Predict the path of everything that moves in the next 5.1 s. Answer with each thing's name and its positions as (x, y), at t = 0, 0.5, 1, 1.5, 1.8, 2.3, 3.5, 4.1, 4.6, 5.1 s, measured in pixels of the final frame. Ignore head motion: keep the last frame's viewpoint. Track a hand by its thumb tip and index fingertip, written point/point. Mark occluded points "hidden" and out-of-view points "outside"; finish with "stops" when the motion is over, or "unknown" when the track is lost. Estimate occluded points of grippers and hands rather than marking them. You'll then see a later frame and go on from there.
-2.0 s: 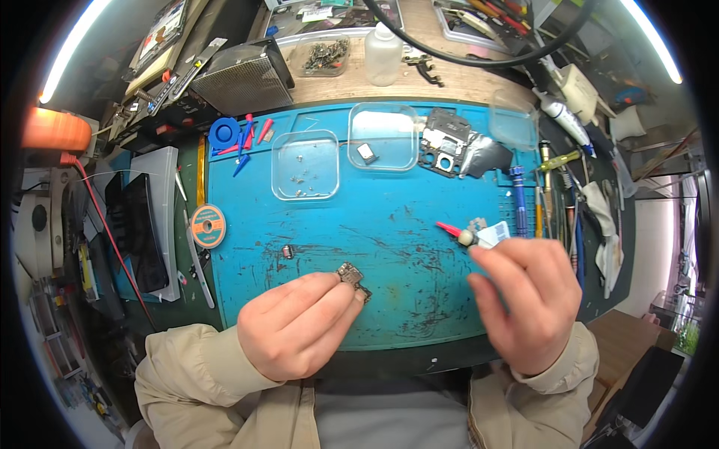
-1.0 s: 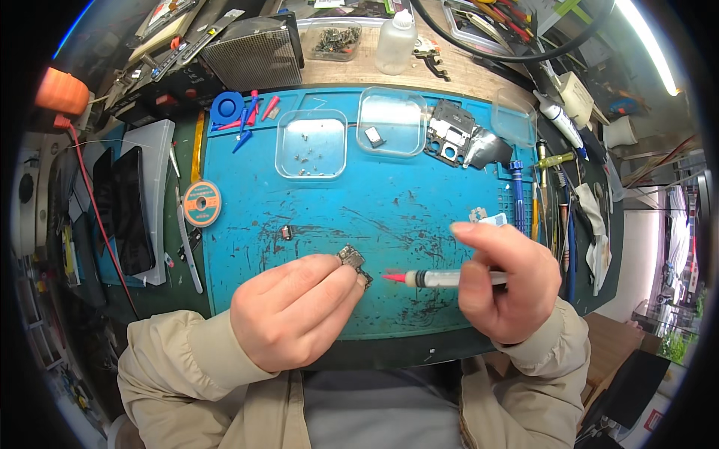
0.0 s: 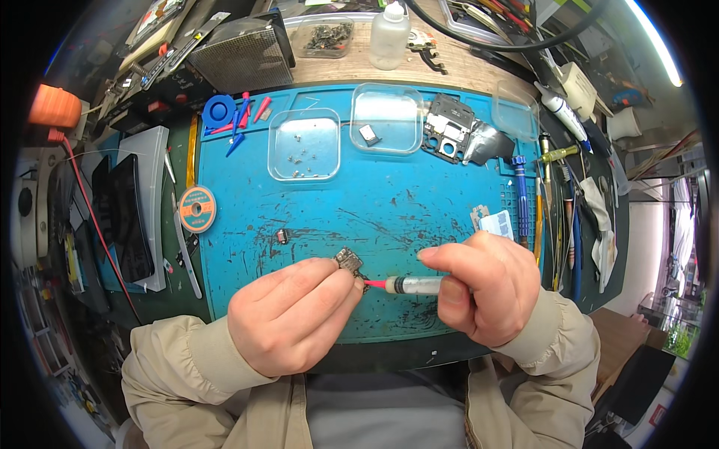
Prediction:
flux syringe with pink tip: (425, 286) (425, 287) (425, 288) (433, 289) (442, 284) (476, 271) (417, 210) (394, 228) (427, 225) (450, 212)
small phone circuit board: (351, 264) (350, 263) (350, 263) (349, 263) (348, 262) (346, 253) hidden hidden (397, 245) (397, 245)
tiny metal charging port connector: hidden hidden hidden hidden (366, 282) (365, 273) (393, 263) (394, 266) (356, 261) (342, 259)
left hand: (336, 296)/(344, 288) (333, 299)/(345, 288) (332, 298)/(346, 287) (329, 302)/(349, 282) (327, 298)/(348, 279) (336, 278)/(350, 267) (364, 264)/(377, 261) (367, 265)/(381, 263) (336, 264)/(339, 257) (327, 261)/(328, 253)
right hand: (439, 270)/(427, 252) (439, 271)/(425, 253) (440, 274)/(423, 258) (445, 272)/(435, 265) (449, 258)/(448, 248) (473, 235)/(485, 226) (430, 219)/(415, 186) (396, 248)/(393, 210) (430, 235)/(431, 209) (447, 222)/(451, 197)

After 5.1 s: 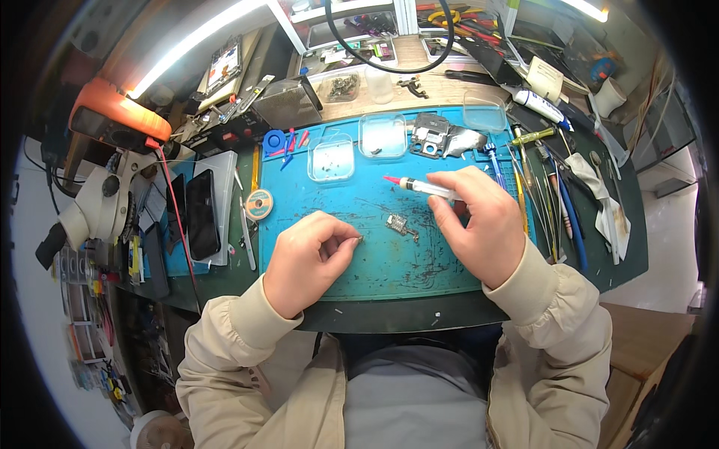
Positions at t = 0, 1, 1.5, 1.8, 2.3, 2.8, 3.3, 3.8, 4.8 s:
tiny metal charging port connector: (361, 238) (371, 241) (371, 242) (371, 241) (374, 245) (356, 245) stops
left hand: (351, 244)/(352, 237) (370, 253)/(377, 235) (373, 254)/(377, 244) (372, 251)/(376, 243) (376, 257)/(371, 237) (359, 254)/(357, 239) (329, 237)/(333, 217) (371, 252)/(371, 218) (174, 315)/(176, 316)
right hand: (434, 202)/(434, 182) (389, 247)/(382, 233) (388, 251)/(389, 237) (390, 249)/(389, 238) (389, 250)/(393, 246) (448, 192)/(446, 185) (456, 203)/(449, 183) (470, 199)/(462, 167) (548, 253)/(567, 232)

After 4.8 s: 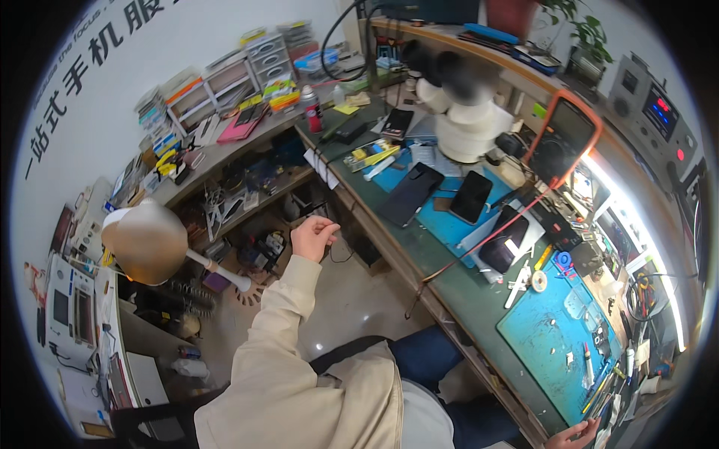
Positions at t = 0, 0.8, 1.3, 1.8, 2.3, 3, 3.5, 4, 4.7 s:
olive green pen-shaped rotary tool: (334, 129) (334, 129) (374, 235) (340, 246) (353, 237) (337, 141) hidden hidden hidden
left hand: (330, 222)/(329, 223) (336, 149)/(333, 142) (360, 260)/(367, 231) (335, 213)/(363, 228) (339, 237)/(375, 212) (327, 144)/(328, 133) unknown
right hand: (585, 423)/(597, 420) (531, 383)/(551, 374) (348, 223)/(366, 211) (342, 238)/(330, 246) (349, 233)/(362, 219) (352, 253)/(378, 223) (595, 444)/(600, 439) (591, 423)/(593, 426) (625, 360)/(629, 354)

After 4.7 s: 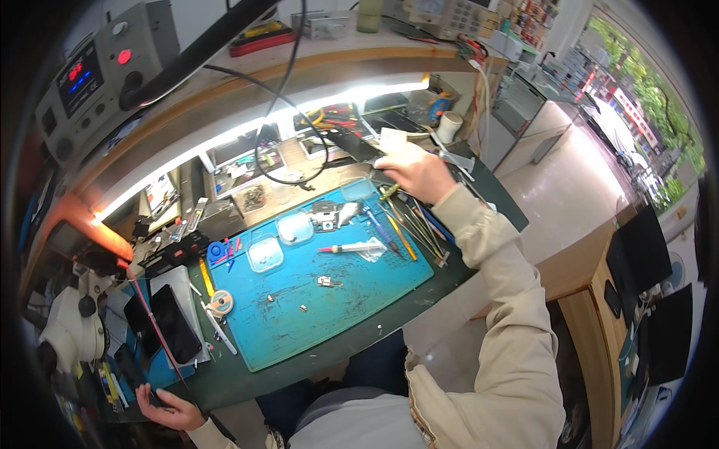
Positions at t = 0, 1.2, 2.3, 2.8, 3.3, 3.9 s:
black electric grinding pen: hidden (282, 396) (348, 318) (394, 309) hidden hidden
left hand: (153, 396)/(135, 392) (252, 402)/(261, 383) (100, 276)/(98, 272) (109, 265)/(109, 263) (110, 263)/(110, 259) (112, 269)/(112, 266)
right hand: (386, 172)/(382, 166) (284, 405)/(270, 393) (336, 321)/(346, 297) (382, 314)/(398, 294) (389, 313)/(396, 299) (302, 345)/(308, 326)

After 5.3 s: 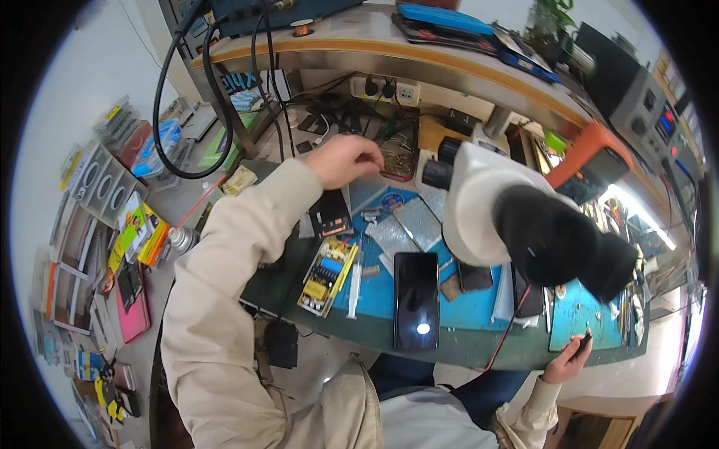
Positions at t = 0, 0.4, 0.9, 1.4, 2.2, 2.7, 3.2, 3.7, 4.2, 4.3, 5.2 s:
black electric grinding pen: (581, 347) (516, 381) (531, 410) (545, 409) (599, 371) (607, 367) (610, 344) (612, 343) (630, 335) (630, 330) (628, 306)
left hand: (375, 173)/(378, 166) (477, 359)/(479, 352) (528, 394)/(531, 390) (544, 398)/(546, 395) (577, 345)/(585, 322) (574, 326)/(579, 316) (572, 335)/(581, 322) (567, 348)/(581, 326) stops
right hand: (576, 344)/(587, 332) (510, 379)/(522, 358) (521, 409)/(536, 397) (535, 410)/(552, 395) (591, 383)/(602, 358) (602, 378)/(610, 354) (608, 356)/(612, 331) (609, 357)/(615, 331) (621, 346)/(622, 327) (617, 339)/(618, 322) (627, 305)/(621, 302)

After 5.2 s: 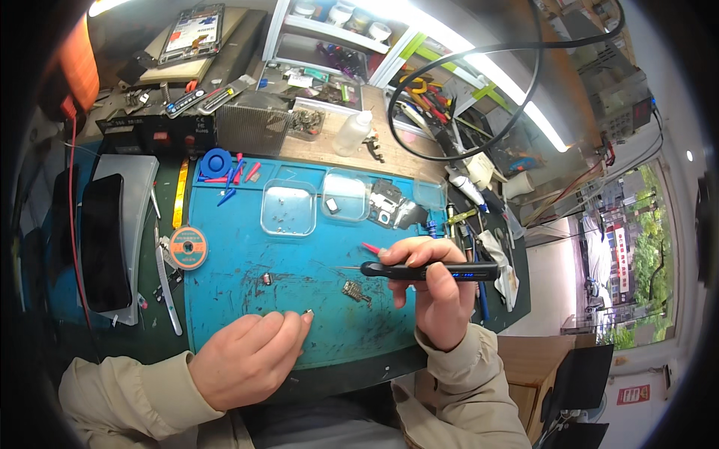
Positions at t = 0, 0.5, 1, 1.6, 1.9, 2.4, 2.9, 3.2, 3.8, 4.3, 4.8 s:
black electric grinding pen: (430, 272) (411, 308) (415, 309) (406, 295) (401, 288) (392, 284) (395, 285) (393, 288) (392, 285) (389, 271) (388, 268)
right hand: (426, 270)/(407, 263) (381, 336)/(380, 275) (328, 324)/(344, 307) (315, 316)/(337, 301) (313, 307)/(333, 299) (305, 305)/(325, 300) (303, 305)/(322, 301) (302, 306)/(320, 303) (301, 303)/(321, 299) (294, 296)/(316, 295) (293, 295)/(317, 294)

